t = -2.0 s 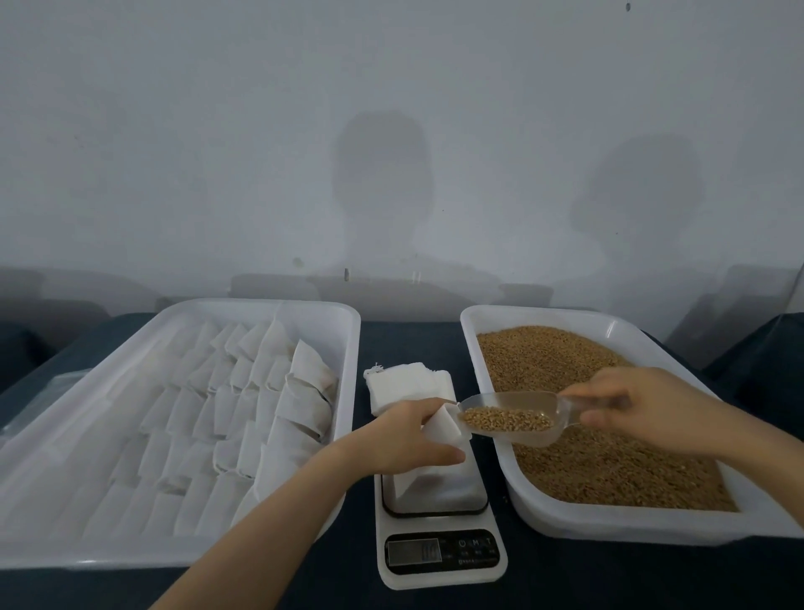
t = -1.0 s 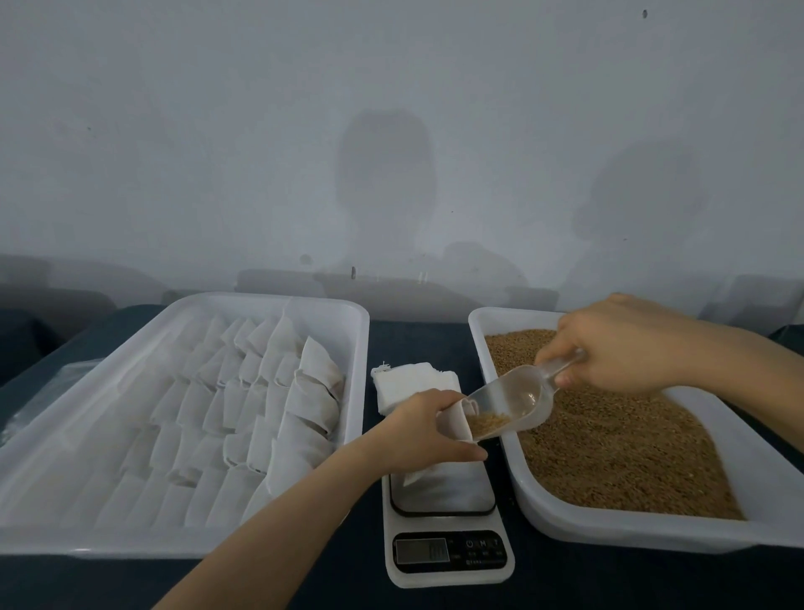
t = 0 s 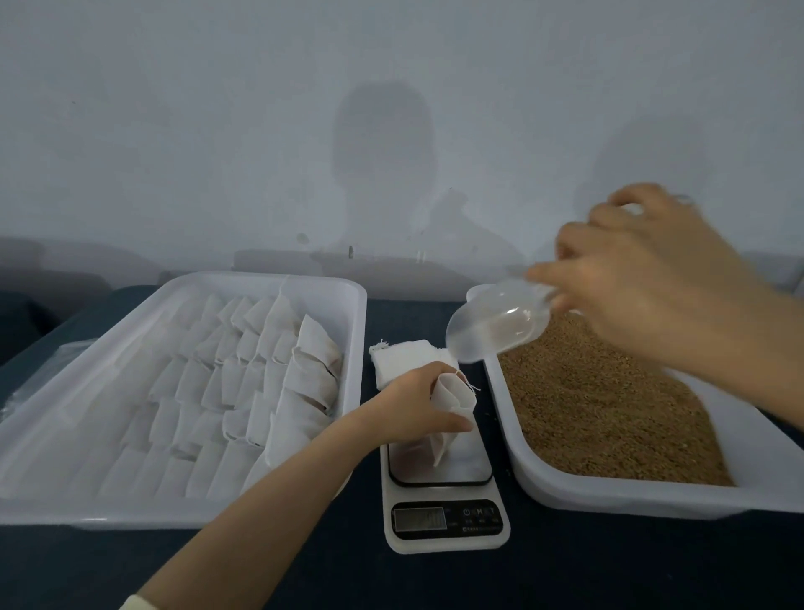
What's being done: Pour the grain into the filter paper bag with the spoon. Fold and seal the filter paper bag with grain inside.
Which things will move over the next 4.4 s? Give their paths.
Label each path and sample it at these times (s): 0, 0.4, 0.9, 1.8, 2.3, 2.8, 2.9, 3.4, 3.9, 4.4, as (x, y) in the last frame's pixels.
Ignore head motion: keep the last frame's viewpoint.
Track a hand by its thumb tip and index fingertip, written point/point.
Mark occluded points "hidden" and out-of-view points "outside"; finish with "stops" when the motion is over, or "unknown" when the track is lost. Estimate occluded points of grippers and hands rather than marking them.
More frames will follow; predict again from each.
clear plastic scoop: (505, 318) (606, 367) (565, 419) (590, 406) (538, 379) (523, 371) (519, 367) (497, 364) (557, 361) (538, 382)
right hand: (582, 297)/(560, 283) (674, 382)/(648, 351) (618, 435)/(595, 408) (638, 421)/(618, 390) (588, 378)/(567, 350) (562, 348)/(535, 329) (555, 340)/(527, 322) (585, 324)/(539, 325) (595, 377)/(584, 373) (540, 379)/(517, 361)

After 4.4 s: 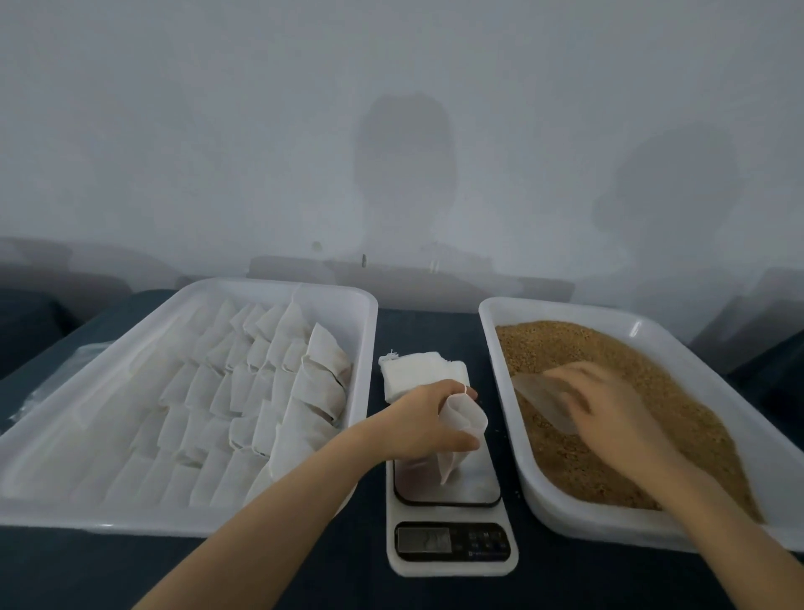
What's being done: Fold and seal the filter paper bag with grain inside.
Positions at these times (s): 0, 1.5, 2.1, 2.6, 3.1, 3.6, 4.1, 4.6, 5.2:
clear plastic scoop: (550, 400) (570, 408) stops
left hand: (479, 440)/(476, 394) (453, 403)/(448, 400) (430, 383)/(429, 384) (423, 405)/(425, 409) (441, 401)/(434, 400) (434, 368)/(430, 400) (435, 370)/(429, 403) (441, 375)/(424, 405) (443, 376)/(425, 410)
right hand: (553, 397)/(530, 377) (474, 404)/(458, 390) (482, 390)/(475, 381) (478, 396)/(469, 393) (475, 400)/(463, 387) stops

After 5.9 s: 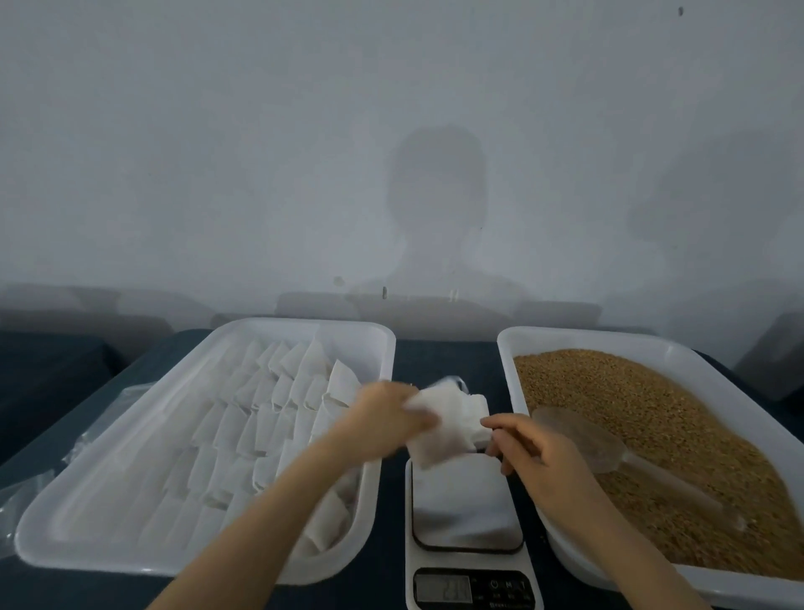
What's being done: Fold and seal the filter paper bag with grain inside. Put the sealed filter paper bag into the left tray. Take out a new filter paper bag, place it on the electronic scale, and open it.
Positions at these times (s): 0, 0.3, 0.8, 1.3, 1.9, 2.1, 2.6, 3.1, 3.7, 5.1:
white filter paper bag: (440, 424) (334, 313) (334, 347) (333, 351) stops
white filter paper bag: hidden hidden hidden hidden (468, 404) (455, 365) (465, 445) (479, 470) (489, 471) (476, 457)
left hand: (434, 419)/(413, 429) (323, 313)/(320, 323) (327, 360)/(327, 363) (368, 317)/(366, 311) (432, 411)/(431, 411) (430, 371)/(425, 369) (455, 432)/(438, 394) (486, 427)/(473, 442) (478, 436)/(478, 439) (467, 432)/(467, 417)
right hand: (494, 436)/(479, 426) (498, 436)/(480, 426) (492, 434)/(478, 421) (501, 433)/(482, 423) (518, 428)/(499, 419) (520, 426)/(501, 419) (469, 456)/(468, 445) (477, 451)/(479, 456) (489, 447)/(481, 432) (497, 447)/(487, 458)

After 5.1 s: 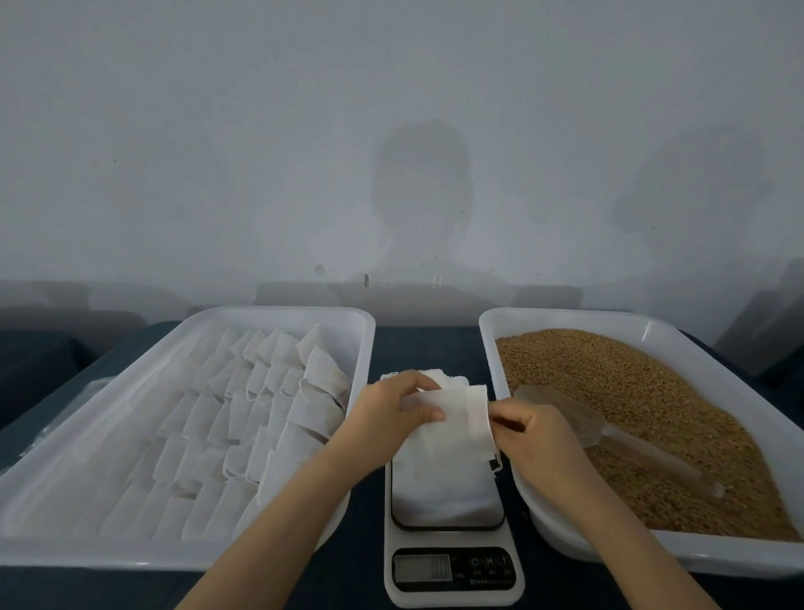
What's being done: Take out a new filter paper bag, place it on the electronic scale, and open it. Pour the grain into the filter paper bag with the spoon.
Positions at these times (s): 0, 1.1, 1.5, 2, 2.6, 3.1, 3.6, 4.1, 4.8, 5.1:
clear plastic scoop: (575, 420) (575, 420) (570, 418) (577, 378) (574, 374) (620, 402) (555, 453) (517, 432) (498, 406) (489, 395)
white filter paper bag: (450, 430) (452, 434) (449, 438) (447, 448) (451, 447) (452, 453) (454, 454) (447, 457) (440, 453) (438, 451)
left hand: (446, 411)/(445, 395) (475, 450)/(463, 406) (486, 467)/(462, 412) (488, 480)/(462, 421) (484, 473)/(468, 414) (480, 476)/(469, 412) (480, 485)/(470, 414) (486, 482)/(470, 427) (484, 464)/(469, 418) (476, 462)/(464, 411)
right hand: (477, 425)/(466, 436) (466, 417)/(452, 426) (607, 445)/(623, 439) (612, 383)/(596, 376) (616, 399)/(610, 390) (688, 444)/(672, 414) (625, 465)/(592, 431) (560, 417)/(552, 424) (533, 355)/(552, 370) (514, 347)/(519, 354)

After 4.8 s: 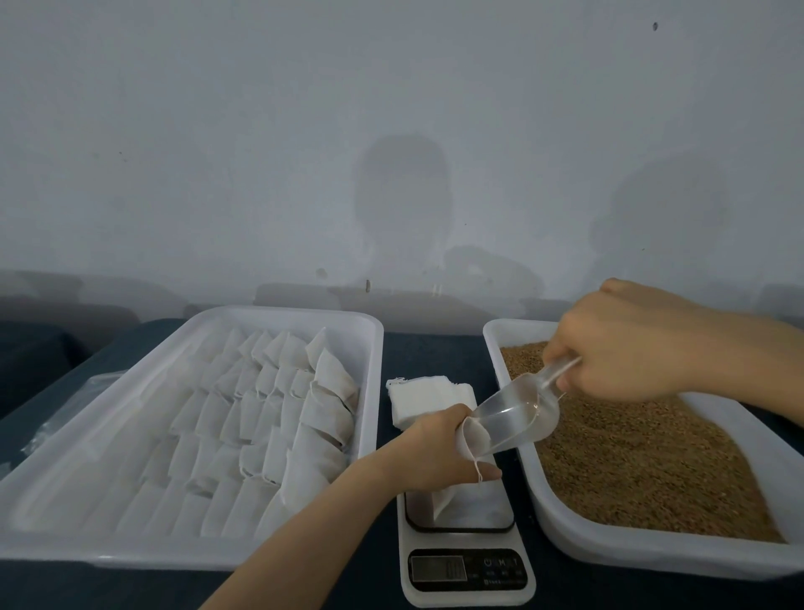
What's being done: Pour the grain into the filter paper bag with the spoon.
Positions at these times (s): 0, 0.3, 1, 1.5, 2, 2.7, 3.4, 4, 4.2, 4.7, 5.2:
clear plastic scoop: (518, 411) (510, 401) (625, 416) (579, 415) (588, 422) (579, 419) (544, 432) (548, 428) (548, 425) (532, 422) (524, 409)
right hand: (556, 364)/(573, 378) (540, 355)/(542, 363) (677, 423)/(641, 395) (620, 411)/(603, 394) (638, 433)/(624, 413) (649, 438)/(626, 404) (606, 428)/(577, 399) (607, 422)/(579, 390) (601, 411)/(573, 380) (573, 392)/(546, 373) (557, 356)/(531, 362)

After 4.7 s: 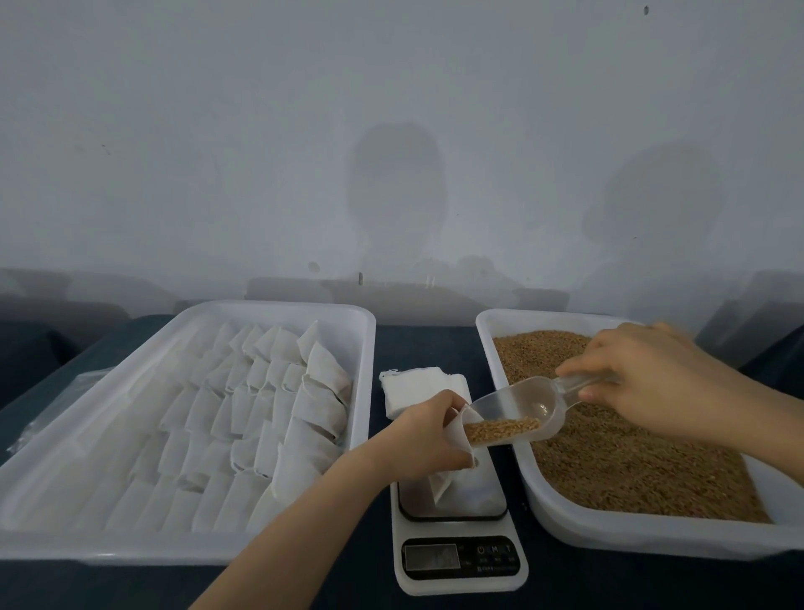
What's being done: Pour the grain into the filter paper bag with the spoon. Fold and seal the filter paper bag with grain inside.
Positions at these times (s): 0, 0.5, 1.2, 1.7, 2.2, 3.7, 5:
clear plastic scoop: (523, 410) (514, 397) (497, 393) (520, 373) (593, 387) (588, 420) (588, 420)
left hand: (478, 457)/(471, 411) (489, 445)/(471, 405) (488, 443)/(466, 404) (488, 440)/(468, 407) (487, 439)/(467, 408) (430, 409)/(428, 409) (435, 419)/(426, 420)
right hand: (563, 380)/(537, 361) (547, 344)/(522, 351) (530, 340)/(511, 348) (564, 328)/(537, 321) (652, 395)/(632, 388) (480, 413)/(470, 411) (490, 416)/(463, 401)

